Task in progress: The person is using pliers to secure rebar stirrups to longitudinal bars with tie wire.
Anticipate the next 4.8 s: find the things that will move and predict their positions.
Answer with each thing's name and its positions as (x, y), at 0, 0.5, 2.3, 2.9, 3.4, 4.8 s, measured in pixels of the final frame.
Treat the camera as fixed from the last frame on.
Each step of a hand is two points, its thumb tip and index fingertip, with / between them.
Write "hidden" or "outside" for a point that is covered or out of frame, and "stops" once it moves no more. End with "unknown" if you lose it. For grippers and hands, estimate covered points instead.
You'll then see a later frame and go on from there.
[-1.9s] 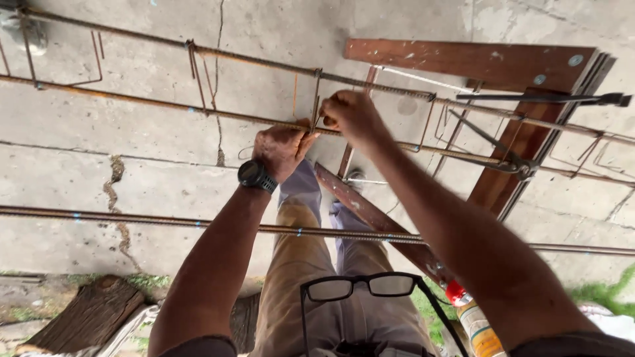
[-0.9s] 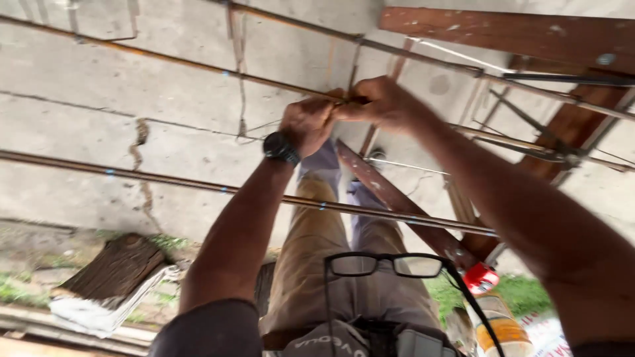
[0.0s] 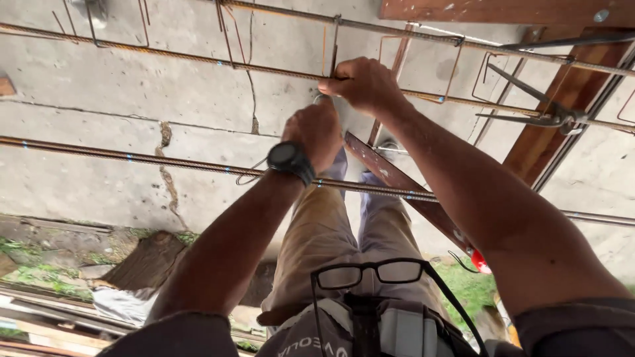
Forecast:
long-handled steel tying pliers: (534, 107) (534, 107) (534, 107) (529, 101) outside (332, 160)
length of thin tie wire: (303, 129) (288, 130) (300, 132) (283, 137) (279, 139) (290, 145)
left hand: (334, 130)/(325, 114) (313, 127)/(310, 122) (295, 116)/(309, 103) (310, 110)/(326, 91) (305, 99)/(306, 86) (315, 108)/(322, 101)
right hand: (320, 86)/(341, 97) (308, 87)/(305, 89) (322, 85)/(327, 94) (541, 133)/(578, 105) outside (335, 188)/(333, 170)

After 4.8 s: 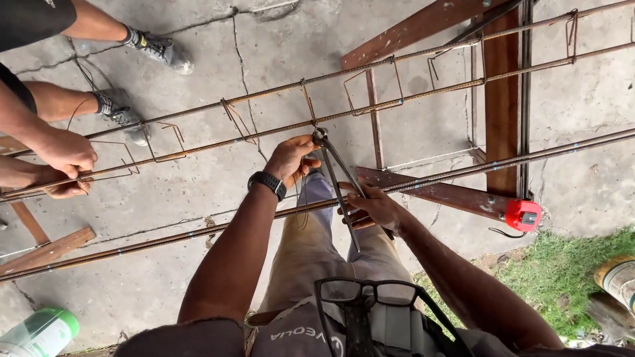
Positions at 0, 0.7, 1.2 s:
left hand: (311, 144)/(314, 138) (309, 143)/(307, 135) (346, 138)/(341, 154)
right hand: (346, 193)/(342, 183) (340, 196)/(335, 209) (342, 218)/(355, 206)

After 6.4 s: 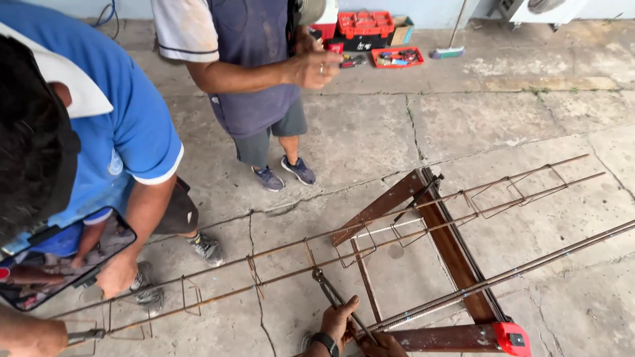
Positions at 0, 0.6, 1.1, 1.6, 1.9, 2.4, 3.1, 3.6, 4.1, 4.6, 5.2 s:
long-handled steel tying pliers: (338, 302) (338, 322) (337, 307) (358, 302) (338, 311) (342, 324) (344, 304) (416, 288) (429, 279) (451, 274) (467, 281)
length of thin tie wire: hidden hidden hidden (272, 318) (285, 272) (282, 270) (283, 265) (330, 281) (402, 304) (436, 304) (438, 300)
left hand: (358, 294)/(347, 314) (344, 311)/(339, 327) (347, 316)/(350, 337) (286, 304)/(292, 315) (291, 277)/(286, 273) (286, 273)/(285, 275) (287, 268)/(285, 279) (362, 309)/(345, 314) (402, 309)/(400, 321) (448, 306)/(441, 325) (438, 302)/(435, 319)
right hand: (361, 341)/(353, 341) (365, 343)/(357, 346) (356, 337)/(353, 339) (386, 334)/(383, 335) (358, 342)/(362, 347) (363, 343)/(366, 349) (366, 323)/(372, 330) (397, 283)/(389, 290) (410, 276)/(412, 289) (434, 278)/(437, 277) (447, 278)/(453, 282)

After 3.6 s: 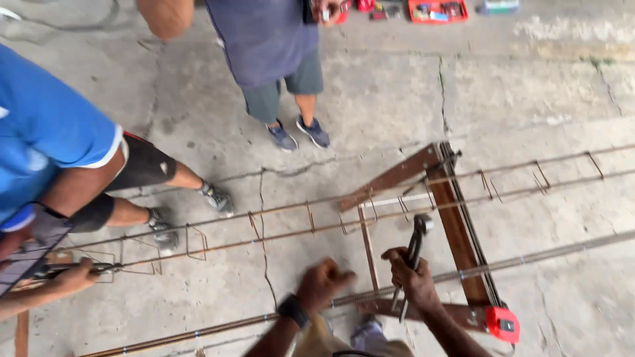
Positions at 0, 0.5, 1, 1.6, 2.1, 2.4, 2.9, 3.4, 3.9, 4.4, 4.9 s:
long-handled steel tying pliers: (410, 263) (424, 256) (449, 254) (464, 262) (478, 270) (490, 264) (507, 257) (519, 260) (509, 254) (512, 257) (521, 263)
length of thin tie wire: (327, 245) (393, 277) (427, 281) (431, 278) (434, 291) (434, 289) (445, 270) (437, 260) (447, 291) (440, 285) (446, 285)
left hand: (354, 276)/(337, 279) (392, 281)/(389, 293) (436, 286)/(428, 302) (431, 279)/(425, 294) (427, 284)/(413, 292) (413, 285)/(402, 267) (429, 288)/(438, 306) (403, 262)/(404, 266) (425, 316)/(411, 322) (416, 302)/(395, 324) (420, 303)/(396, 321)
right hand: (391, 256)/(382, 262) (405, 251)/(405, 264) (430, 256)/(433, 255) (444, 257)/(449, 262) (455, 266)/(458, 274) (466, 259)/(466, 265) (492, 239)/(492, 242) (502, 243)/(502, 247) (490, 247)/(492, 251) (491, 248)/(490, 253) (499, 253)/(499, 258)

